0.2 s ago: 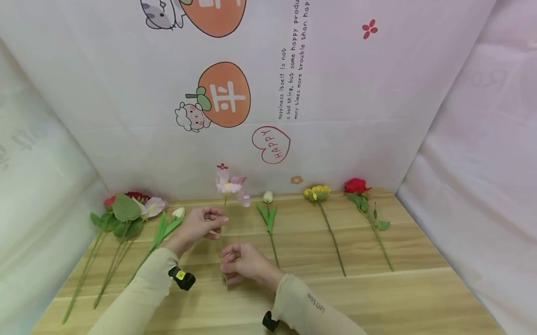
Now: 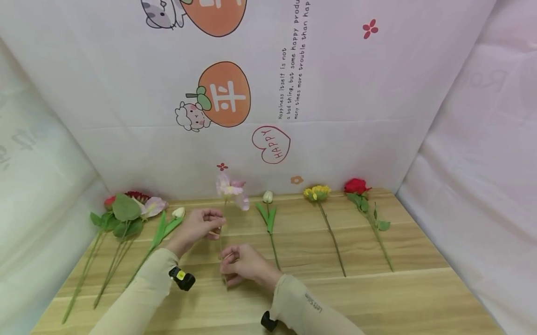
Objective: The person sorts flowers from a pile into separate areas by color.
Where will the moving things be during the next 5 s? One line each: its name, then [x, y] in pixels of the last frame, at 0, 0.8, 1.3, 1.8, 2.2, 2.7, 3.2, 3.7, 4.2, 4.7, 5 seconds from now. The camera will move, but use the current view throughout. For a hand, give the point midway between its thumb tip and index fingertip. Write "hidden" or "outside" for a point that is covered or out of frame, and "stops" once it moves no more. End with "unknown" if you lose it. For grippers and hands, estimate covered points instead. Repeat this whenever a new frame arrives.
pale pink flower: [226, 203] [219, 211] [216, 215] stops
left hand: [230, 219] [222, 217] [219, 222] [216, 221] [217, 220] [213, 220] [193, 223] [165, 236] [151, 263] stops
right hand: [225, 265] [219, 261] [217, 257] [218, 254] [220, 252] [221, 249] [226, 246] [231, 247] [232, 256] [235, 259] [237, 260]

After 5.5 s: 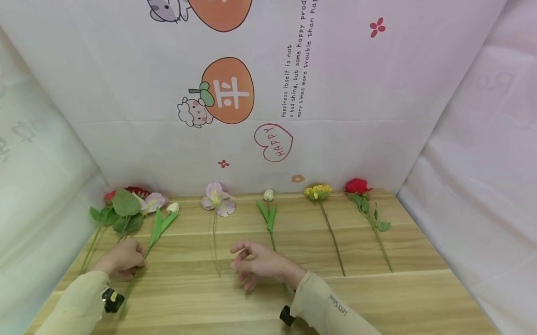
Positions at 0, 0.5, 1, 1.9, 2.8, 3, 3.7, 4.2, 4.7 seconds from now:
white tulip: [152, 242] [158, 237] [179, 224] [234, 201] [250, 214] [252, 218] [264, 226] [268, 233] [269, 235]
left hand: [148, 261] [158, 254] [183, 236] [241, 216] [260, 219] [263, 224] [270, 234] [272, 240] [274, 240]
right hand: [236, 259] [237, 260] [236, 261] [246, 256] [268, 261] [271, 264] [281, 266] stops

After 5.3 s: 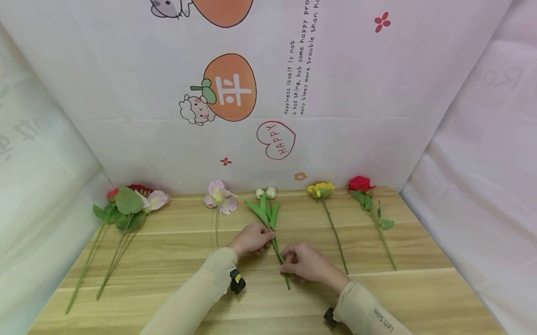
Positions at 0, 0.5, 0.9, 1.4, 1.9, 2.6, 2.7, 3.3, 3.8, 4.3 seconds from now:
left hand: [277, 240] [279, 240] [278, 240] [278, 240] [276, 241] [271, 236] [269, 233] [236, 219] [194, 205] [161, 200]
right hand: [285, 264] [286, 260] [286, 260] [285, 261] [285, 261] [284, 258] [282, 257] [275, 257] [273, 255] [277, 254]

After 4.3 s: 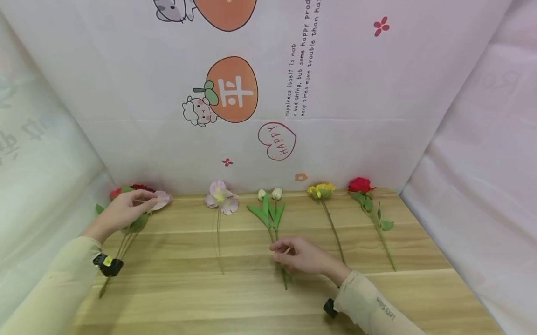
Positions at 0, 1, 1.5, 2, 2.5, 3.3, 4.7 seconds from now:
dark red daisy with leaves: [137, 220] [134, 215] [134, 216] [132, 216] [131, 210] [145, 195] [240, 181]
left hand: [164, 200] [135, 232] [134, 238] [132, 238] [134, 234] [160, 209] [251, 196]
right hand: [277, 254] [264, 235] [259, 240] [258, 244] [259, 244] [258, 235] [258, 230]

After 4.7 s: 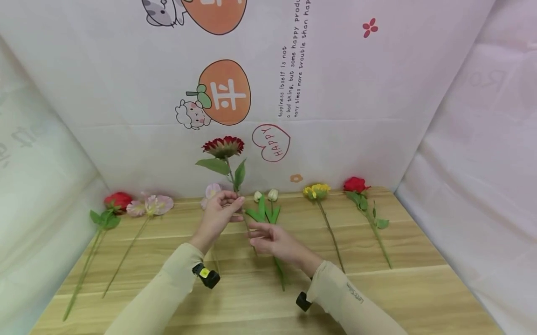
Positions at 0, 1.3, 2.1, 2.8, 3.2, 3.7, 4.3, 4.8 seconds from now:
dark red daisy with leaves: [234, 183] [268, 190] [284, 194] [306, 197] [316, 203] [320, 214] [318, 219] [319, 219]
left hand: [246, 198] [279, 205] [294, 211] [291, 228] [265, 235] [224, 237] [190, 241] [179, 243]
right hand: [254, 232] [282, 241] [302, 243] [333, 240] [345, 244] [345, 249] [341, 246] [342, 245]

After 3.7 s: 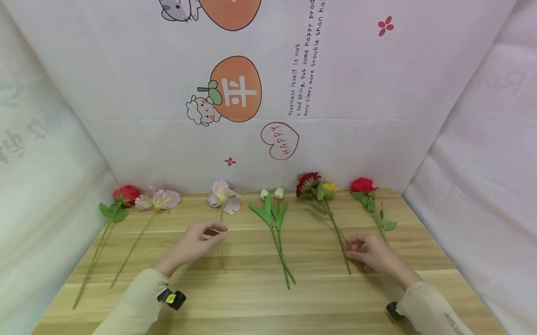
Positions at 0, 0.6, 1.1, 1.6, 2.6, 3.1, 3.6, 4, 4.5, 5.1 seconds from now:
left hand: [231, 233] [197, 236] [186, 237] [171, 236] [149, 232] [148, 234] [147, 240] stops
right hand: [352, 249] [347, 246] [348, 245] [347, 242] [341, 240] [340, 242] stops

